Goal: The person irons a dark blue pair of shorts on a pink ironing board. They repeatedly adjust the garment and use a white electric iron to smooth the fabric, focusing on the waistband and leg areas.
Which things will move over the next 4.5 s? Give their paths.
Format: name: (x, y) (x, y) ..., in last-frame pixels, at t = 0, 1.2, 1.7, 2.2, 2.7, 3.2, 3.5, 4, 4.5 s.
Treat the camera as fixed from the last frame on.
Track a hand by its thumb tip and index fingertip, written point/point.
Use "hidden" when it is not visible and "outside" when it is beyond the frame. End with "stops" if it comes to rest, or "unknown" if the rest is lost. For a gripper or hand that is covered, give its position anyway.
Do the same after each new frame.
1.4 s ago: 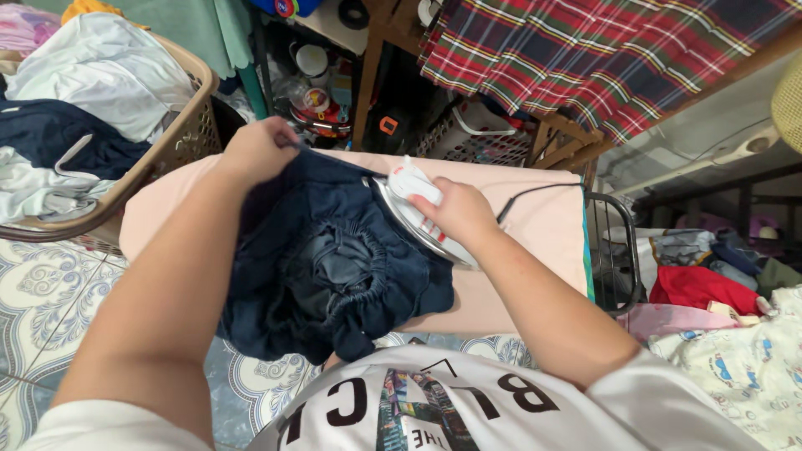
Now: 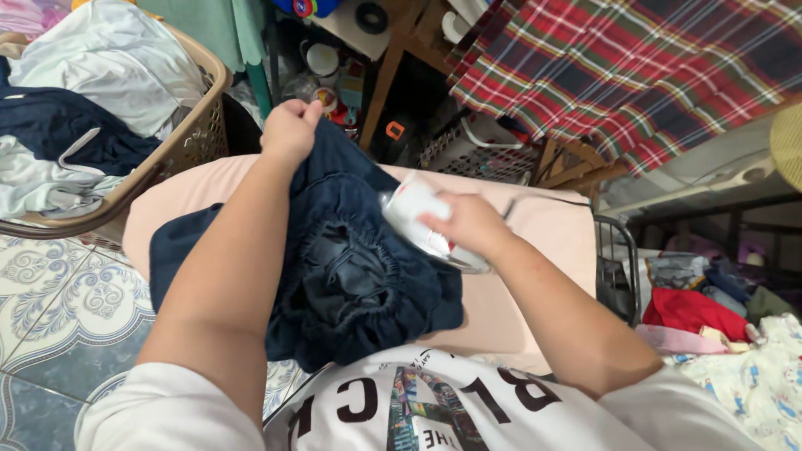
dark blue shorts: (328, 251) (317, 257) (305, 261) (299, 260) (291, 267) (280, 265) (282, 268) (271, 268) (250, 297)
white electric iron: (430, 225) (380, 203) (406, 204) (433, 223) (391, 205) (447, 208) (427, 207) (432, 209) (430, 235)
left hand: (320, 103)/(312, 120) (235, 141)/(237, 152) (307, 156)/(307, 142) (313, 256)/(322, 260) (294, 264)/(304, 266) (362, 271)/(362, 227) (333, 285)/(330, 290) (355, 282)/(337, 273) (318, 318)/(284, 326)
right hand: (420, 219)/(434, 207) (358, 193)/(375, 182) (390, 185)/(414, 182) (423, 204)/(438, 197) (375, 189)/(395, 183) (443, 204)/(456, 191) (424, 217)/(430, 195) (424, 204)/(437, 188) (429, 238)/(442, 221)

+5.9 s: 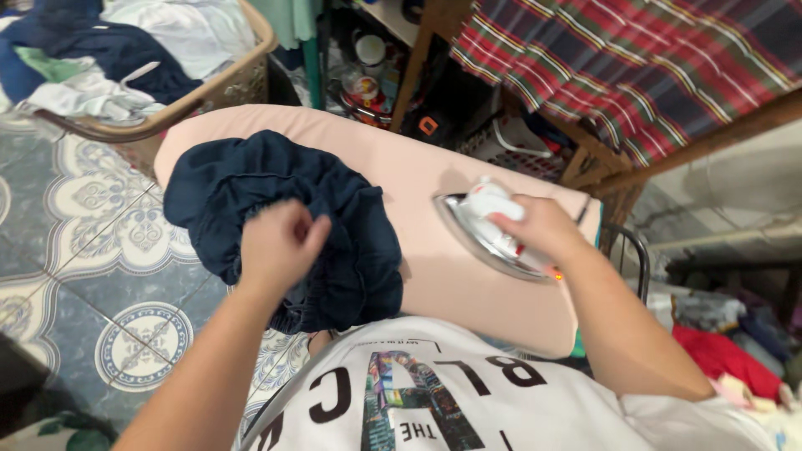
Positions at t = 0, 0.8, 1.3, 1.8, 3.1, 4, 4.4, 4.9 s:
dark blue shorts: (298, 225) (312, 233) (333, 232) (392, 221) (341, 234) stops
white electric iron: (499, 229) (568, 245) (568, 245) (568, 245) (482, 266) (471, 262) (486, 268) (517, 266)
left hand: (326, 226)/(305, 233) (342, 176)/(335, 171) (368, 150)/(361, 135) (471, 171)/(471, 134) (387, 243)/(378, 232) (380, 234)/(372, 243) (383, 238)/(368, 250) (420, 270)/(420, 263)
right hand: (492, 221)/(505, 215) (488, 250)/(492, 246) (432, 301)/(431, 295) (493, 295)/(495, 287) (476, 270)/(492, 256) (463, 265)/(477, 251) (487, 273)/(499, 260) (511, 257)/(530, 251)

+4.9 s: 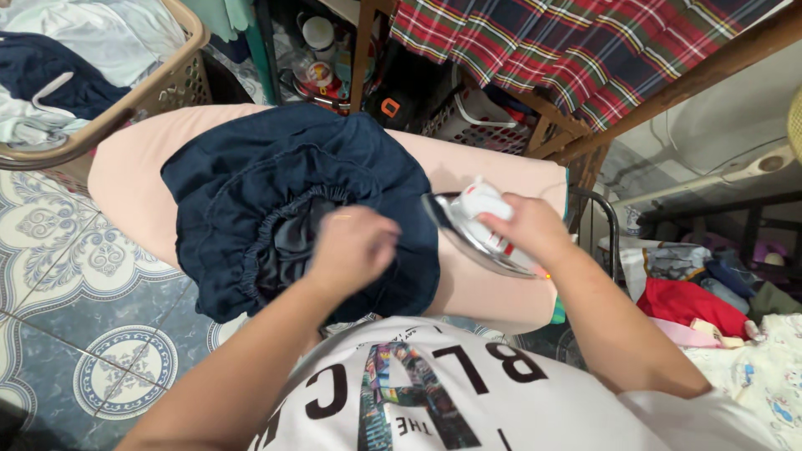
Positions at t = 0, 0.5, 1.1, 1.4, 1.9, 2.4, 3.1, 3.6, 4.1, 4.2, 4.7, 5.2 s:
dark blue shorts: (303, 213) (299, 213) (300, 217) (301, 216) (298, 219) (289, 220) (289, 219) (290, 220) (286, 215) (287, 218) (298, 217) (325, 220)
white electric iron: (489, 228) (501, 226) (466, 224) (452, 216) (450, 216) (421, 214) (413, 210) (494, 201) (499, 192) (520, 189) stops
left hand: (388, 242)/(386, 235) (401, 287)/(406, 278) (367, 210)/(343, 214) (327, 217)/(321, 215) (284, 227)/(291, 218) (343, 223)/(326, 219) (329, 218)/(313, 221) (337, 215)/(326, 214) (330, 222)/(333, 203) (330, 227)/(335, 204) (331, 242)/(350, 226) (321, 174)/(323, 141)
right hand: (480, 220)/(500, 212) (504, 217)/(518, 210) (463, 221)/(477, 206) (451, 213)/(465, 198) (450, 213)/(465, 197) (410, 216)/(423, 197) (403, 217)/(418, 199) (488, 188)/(509, 178) (512, 180)/(532, 170) (487, 185)/(502, 176) (407, 171)/(405, 173) (401, 197)/(390, 188)

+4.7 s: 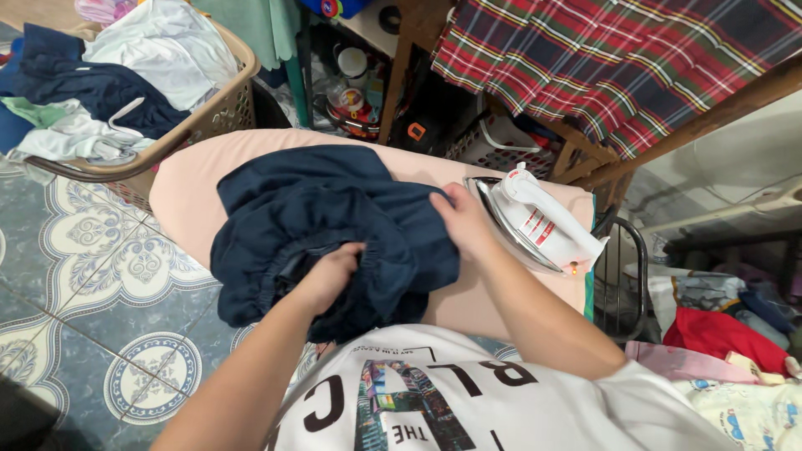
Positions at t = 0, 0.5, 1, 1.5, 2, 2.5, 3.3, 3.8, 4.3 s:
dark blue shorts: (328, 238) (355, 242) (321, 255) (182, 238) (358, 235) (352, 239) (322, 246) stops
white electric iron: (536, 222) (536, 222) (536, 222) (536, 222) (536, 222) (536, 222) (508, 283) (471, 269) (493, 277)
left hand: (358, 262)/(376, 248) (354, 200)/(356, 169) (183, 286)/(195, 262) (73, 99)/(36, 78) (418, 145)/(420, 152) (423, 177)/(421, 169) (389, 260)/(380, 253) (383, 261)/(370, 259) (375, 263)/(366, 266)
right hand: (432, 197)/(430, 198) (428, 223)/(417, 214) (403, 246)/(406, 238) (343, 292)/(322, 275) (473, 273)/(478, 260) (488, 273)/(490, 263) (507, 278)/(519, 257) (445, 269)/(454, 248) (475, 272)/(483, 256)

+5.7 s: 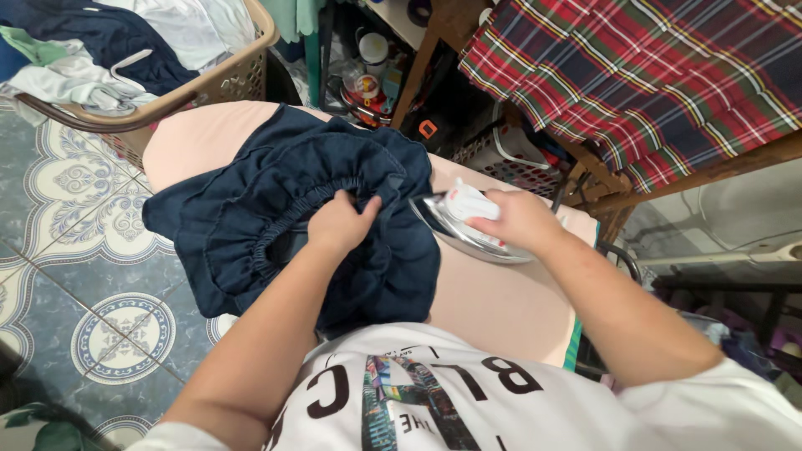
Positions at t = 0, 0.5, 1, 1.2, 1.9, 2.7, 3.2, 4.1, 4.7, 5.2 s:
white electric iron: (471, 223) (509, 222) (447, 211) (425, 209) (461, 209) (449, 212) (464, 207) (456, 231) (453, 218) (453, 208)
left hand: (372, 201)/(351, 206) (361, 210)/(337, 202) (352, 220)/(344, 215) (341, 217)/(339, 216) (312, 227)/(305, 218) (364, 173)/(356, 165) (352, 202)/(338, 199) (346, 219)/(335, 210) (360, 208)/(335, 205) (332, 217)/(329, 206)
right hand: (472, 227)/(488, 209) (506, 218)/(520, 202) (444, 218)/(452, 199) (423, 217)/(431, 194) (458, 211)/(473, 195) (443, 214)/(455, 195) (461, 210)/(476, 194) (442, 218)/(467, 209) (445, 205)/(468, 193) (449, 204)/(466, 190)

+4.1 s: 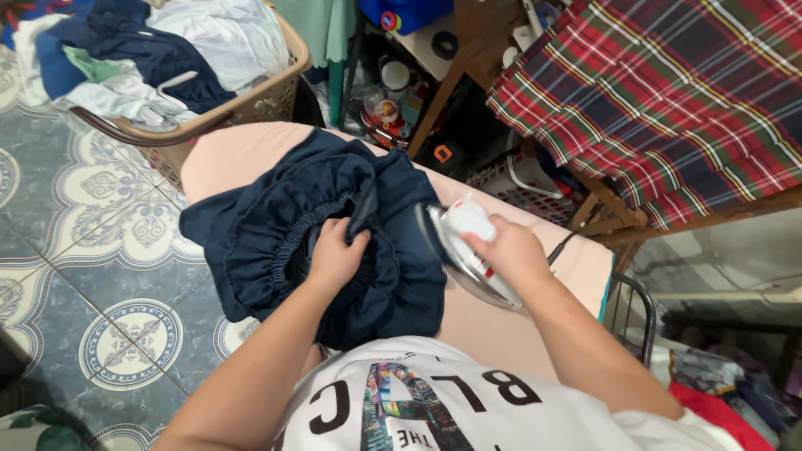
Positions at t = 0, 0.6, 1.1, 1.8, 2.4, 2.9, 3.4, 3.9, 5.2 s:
dark blue shorts: (323, 238) (329, 236) (329, 246) (328, 240) (324, 226) (343, 227) (330, 235) (335, 242) (338, 237)
white electric iron: (474, 251) (471, 237) (471, 227) (478, 218) (446, 198) (457, 200) (433, 184) (433, 181) (437, 178)
left hand: (366, 233)/(355, 222) (380, 222)/(355, 218) (353, 230)/(350, 219) (351, 228)/(344, 233) (353, 213)/(335, 217) (294, 108)/(296, 108) (239, 132)/(221, 112) (304, 163)/(307, 174) (244, 141)/(228, 133)
right hand: (461, 237)/(485, 229) (466, 224)/(487, 213) (468, 223)/(485, 210) (464, 202)/(488, 200) (429, 185)/(452, 183) (444, 181)/(470, 185) (419, 168)/(447, 171) (419, 166)/(446, 165) (424, 163)/(449, 164)

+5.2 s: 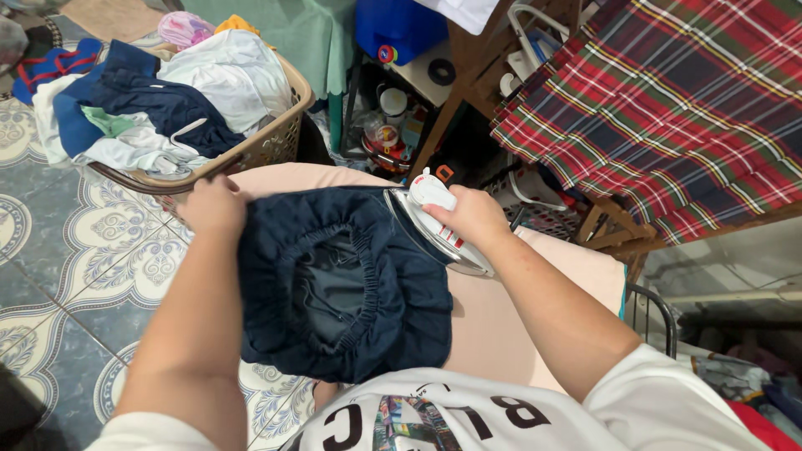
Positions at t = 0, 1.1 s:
white electric iron: (439, 223) (417, 216)
left hand: (246, 197)/(230, 190) (297, 194)/(288, 189)
right hand: (424, 210)/(449, 207) (400, 205)/(425, 197)

